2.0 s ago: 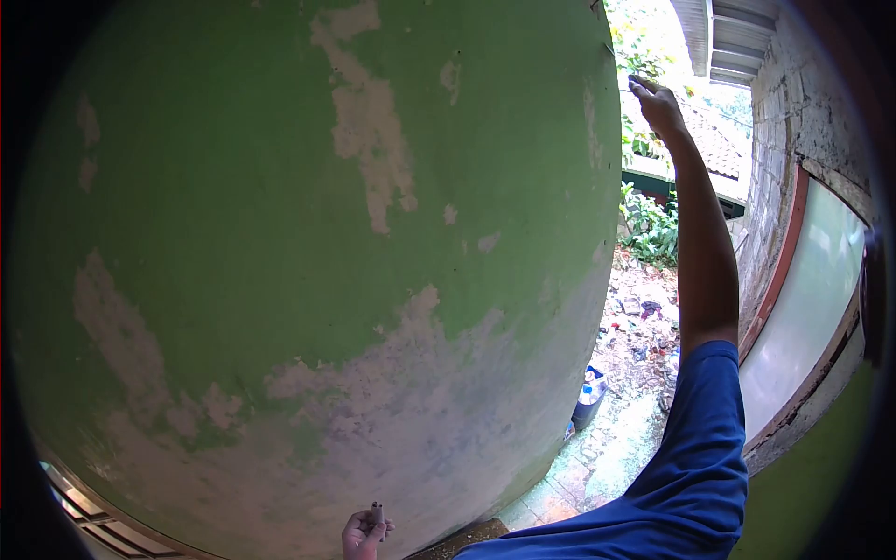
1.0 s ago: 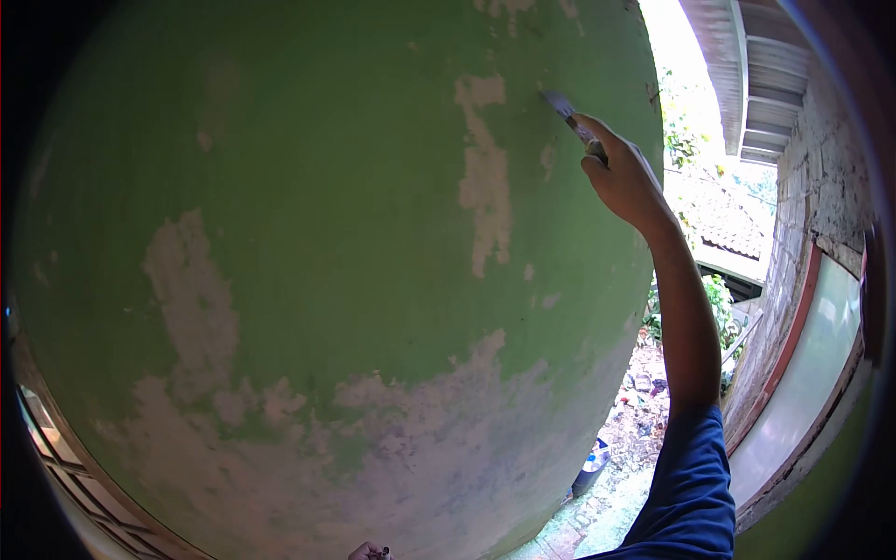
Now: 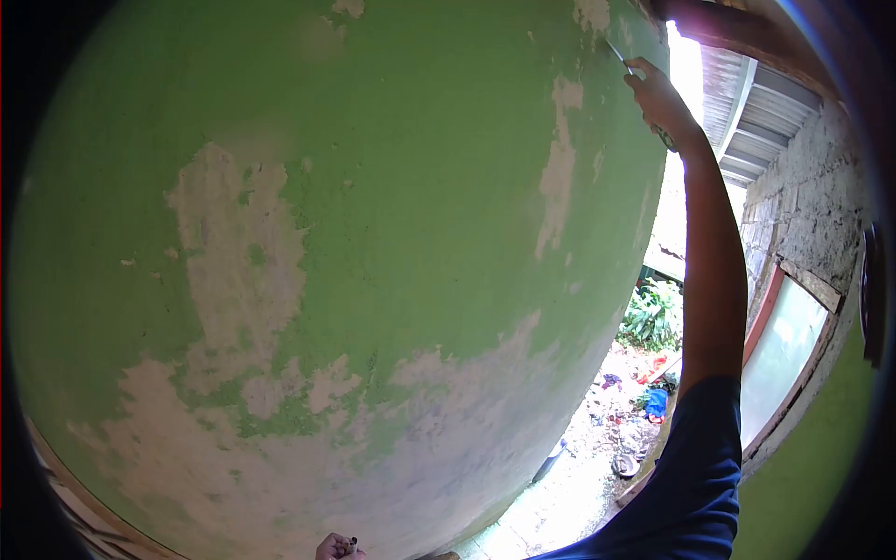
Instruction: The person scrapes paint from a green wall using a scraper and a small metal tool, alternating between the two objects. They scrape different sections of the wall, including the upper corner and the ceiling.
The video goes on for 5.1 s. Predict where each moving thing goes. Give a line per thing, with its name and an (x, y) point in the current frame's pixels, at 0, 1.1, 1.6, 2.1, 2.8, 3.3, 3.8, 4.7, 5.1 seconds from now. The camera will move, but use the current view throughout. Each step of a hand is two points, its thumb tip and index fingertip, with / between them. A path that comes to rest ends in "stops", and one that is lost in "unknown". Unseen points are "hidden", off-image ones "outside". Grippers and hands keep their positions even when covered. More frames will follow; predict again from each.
paint scraper with green handle: (637, 80) (643, 87) (637, 64) (647, 84) (651, 73) (646, 78) (643, 58) (641, 124) (651, 186)
small metal tool: (351, 543) (386, 541) (373, 543) (408, 529) (411, 531) (414, 521) (422, 527) (391, 530) (379, 534)
left hand: (361, 553)/(348, 549) (393, 553)/(383, 545) (380, 556)/(370, 549) (411, 542)/(403, 532) (416, 542)/(407, 537) (420, 531)/(413, 524) (430, 536)/(422, 532) (402, 540)/(391, 532) (387, 544)/(376, 534)
right hand: (627, 76)/(625, 64) (644, 90)/(637, 80) (620, 53)/(620, 58) (643, 79)/(638, 72) (645, 66)/(640, 66) (639, 69)/(629, 58) (625, 47)/(625, 42) (628, 116)/(621, 102) (634, 176)/(636, 169)

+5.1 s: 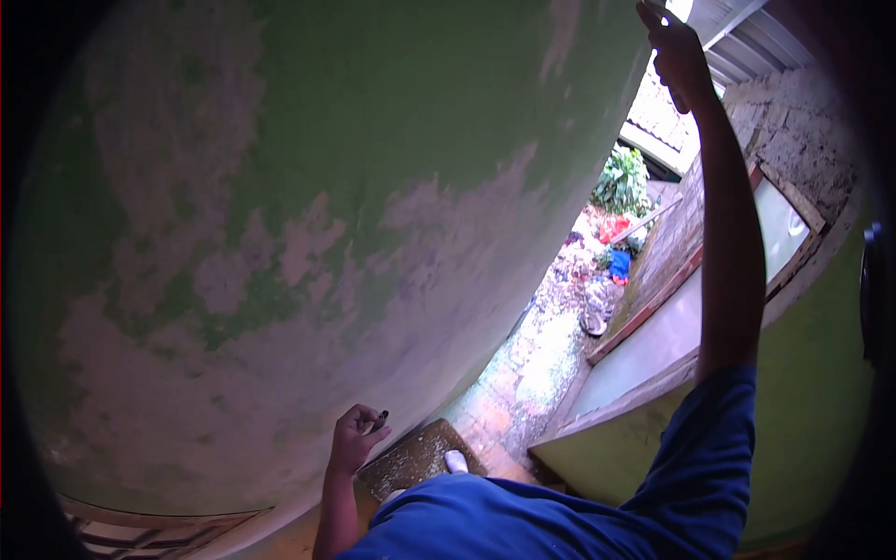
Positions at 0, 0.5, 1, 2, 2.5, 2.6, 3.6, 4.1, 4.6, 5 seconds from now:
paint scraper with green handle: (661, 39) (513, 442) (510, 442) (545, 324) (545, 271) (546, 271) (548, 274) (535, 296) (488, 336) (515, 330)
small metal tool: (378, 421) (324, 437) (358, 421) (369, 367) (360, 370) (361, 369) (362, 366) (364, 365) (463, 343) (433, 343)
left hand: (388, 430)/(375, 422) (334, 445)/(334, 432) (370, 430)/(367, 416) (386, 349)/(385, 364) (371, 346)/(373, 366) (372, 346)/(373, 366) (373, 345)/(377, 365) (375, 346)/(377, 362) (481, 337)/(471, 333) (459, 334)/(454, 335)
right hand: (644, 25)/(644, 21) (510, 425)/(509, 429) (508, 431)/(506, 432) (546, 305)/(541, 320) (543, 250)/(542, 268) (544, 252)/(543, 269) (546, 254)/(544, 273) (532, 278)/(528, 291) (501, 341)/(491, 335) (553, 328)/(522, 303)

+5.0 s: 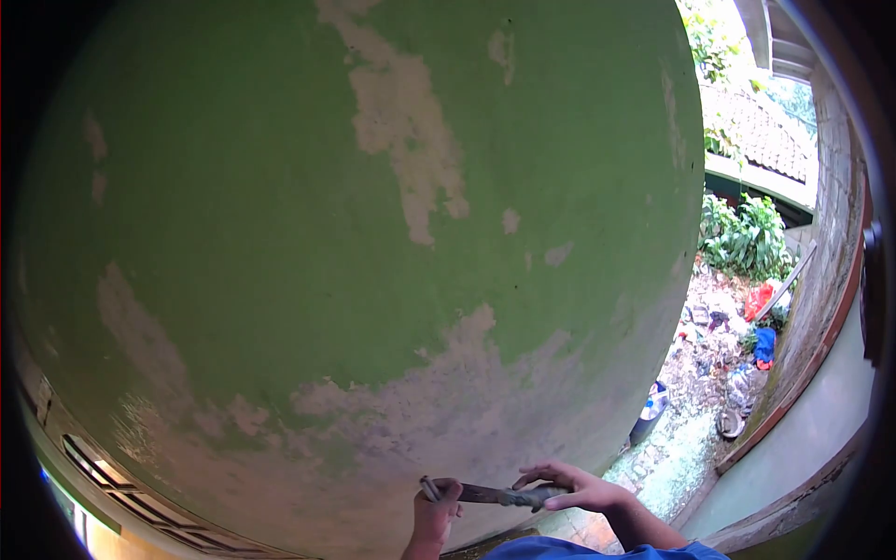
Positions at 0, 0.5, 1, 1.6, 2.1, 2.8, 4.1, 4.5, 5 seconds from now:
paint scraper with green handle: (512, 497) (600, 374) (583, 81) (582, 93) (597, 79) (614, 72) (605, 73) (630, 74) (585, 60)
small metal tool: (430, 489) (394, 487) (347, 480) stops
left hand: (459, 486)/(458, 485) (419, 478)/(416, 471) (369, 466)/(375, 476) (366, 464)/(375, 476) unknown
right hand: (541, 509)/(522, 472) (633, 373)/(624, 359) (657, 12)/(652, 59) (674, 34)/(674, 93) (681, 24)/(678, 63) (699, 16)/(698, 67) (696, 19)/(693, 66) (694, 22)/(685, 64) outside/(659, 41)

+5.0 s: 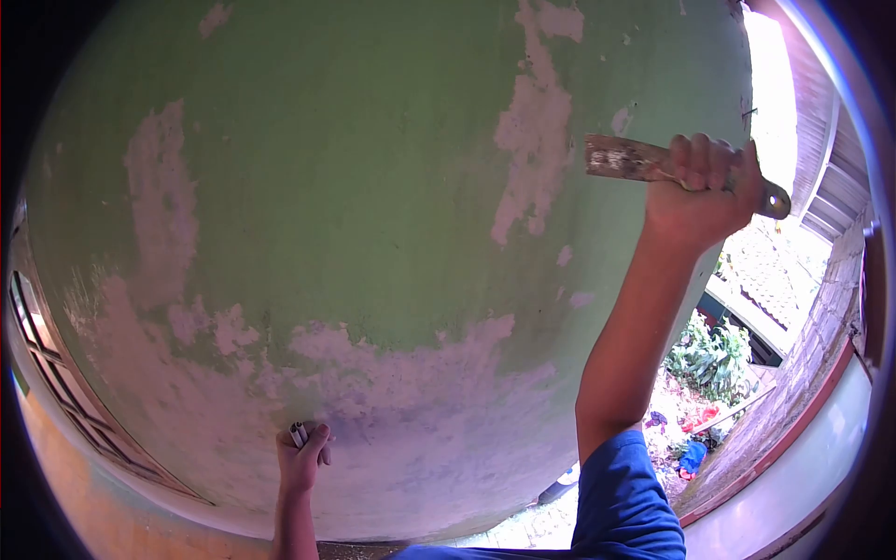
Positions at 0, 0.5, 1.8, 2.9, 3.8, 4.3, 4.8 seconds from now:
paint scraper with green handle: (686, 169) (672, 165) (254, 453) (201, 473) (179, 470) (153, 457) hidden
small metal tool: (298, 434) (299, 435) (206, 491) (183, 481) (160, 477) (144, 464) (147, 469)
left hand: (325, 426)/(329, 442) (325, 427)/(328, 443) (206, 483)/(228, 496) (195, 482)/(200, 484) (169, 473)/(174, 473) (151, 457)/(160, 459) (155, 465)/(163, 465)
right hand: (755, 157)/(739, 184) (755, 162)/(736, 185) (249, 449)/(266, 443) (217, 450)/(197, 454) (190, 497)/(194, 490) (152, 471)/(148, 449) unknown

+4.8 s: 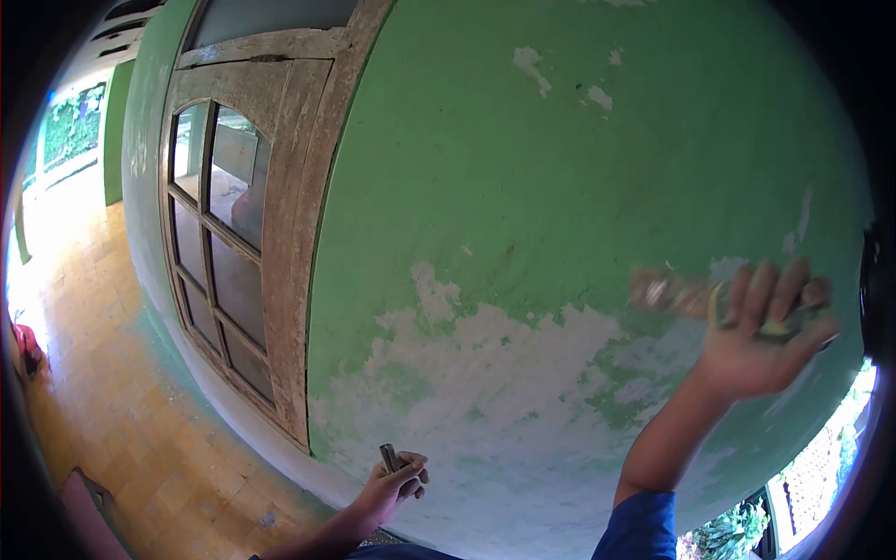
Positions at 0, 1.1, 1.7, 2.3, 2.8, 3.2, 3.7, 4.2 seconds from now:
paint scraper with green handle: (725, 305) (696, 60) (711, 56) (611, 77) (435, 406) (396, 488) (442, 498) (674, 428)
small metal tool: (391, 459) (360, 462) (355, 457) (348, 461) (344, 476) (365, 487) (408, 483) (410, 401)
left hand: (417, 463)/(424, 464) (386, 464)/(393, 466) (380, 459)/(385, 463) (370, 462)/(377, 463) (352, 477)/(371, 490) (382, 482)/(399, 504) (424, 484)/(436, 488) (435, 403)/(422, 425)

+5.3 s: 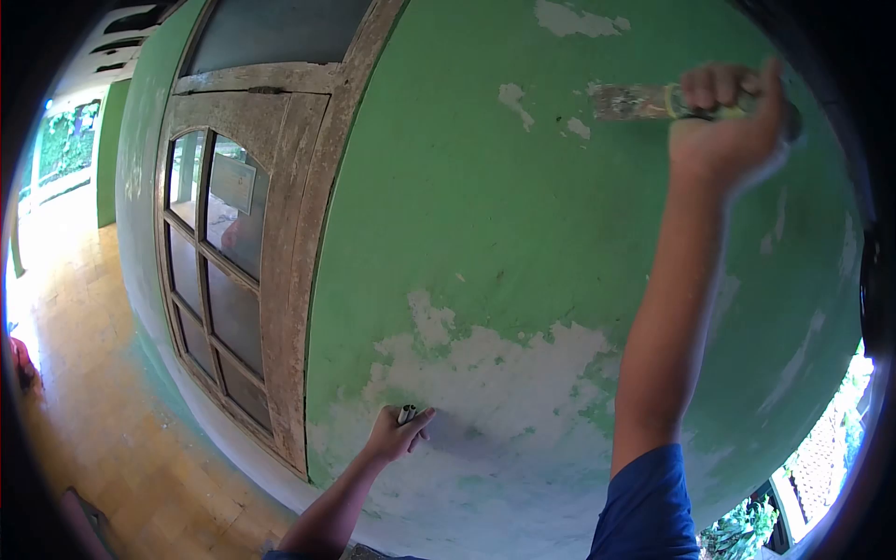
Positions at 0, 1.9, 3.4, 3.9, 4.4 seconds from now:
paint scraper with green handle: (689, 104) (706, 72) (673, 78) (697, 98) (679, 87)
right hand: (779, 74)/(760, 99) (758, 33)/(760, 60) (718, 22)/(721, 55) (732, 38)/(735, 75) (720, 26)/(721, 61)

